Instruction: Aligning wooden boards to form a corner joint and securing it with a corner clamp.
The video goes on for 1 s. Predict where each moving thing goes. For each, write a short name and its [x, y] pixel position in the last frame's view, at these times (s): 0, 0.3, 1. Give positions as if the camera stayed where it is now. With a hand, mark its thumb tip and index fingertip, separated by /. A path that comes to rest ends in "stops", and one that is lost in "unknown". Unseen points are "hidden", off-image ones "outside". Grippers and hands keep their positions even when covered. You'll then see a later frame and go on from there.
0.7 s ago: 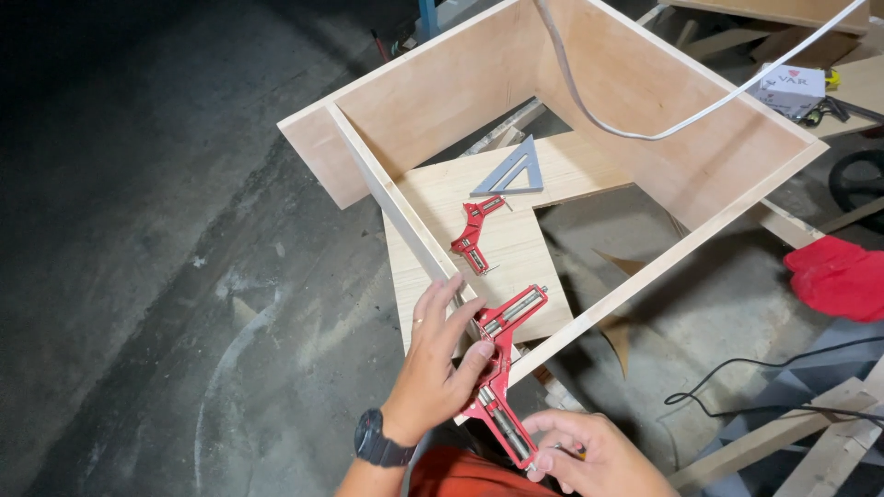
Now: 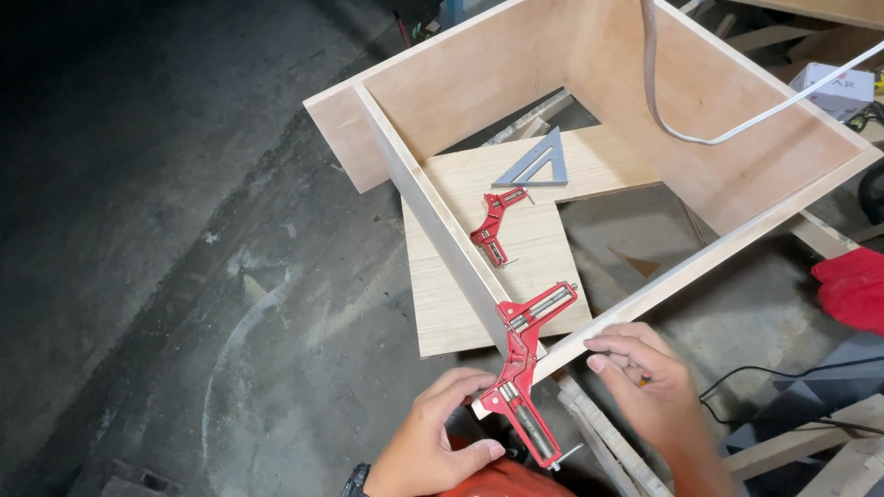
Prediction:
plywood box frame: [587, 179] [586, 180] [544, 187]
left hand: [502, 443]/[499, 381] [498, 427]/[498, 362] [467, 356]/[470, 329]
right hand: [595, 363]/[587, 349] [568, 376]/[557, 351] [552, 376]/[545, 345]

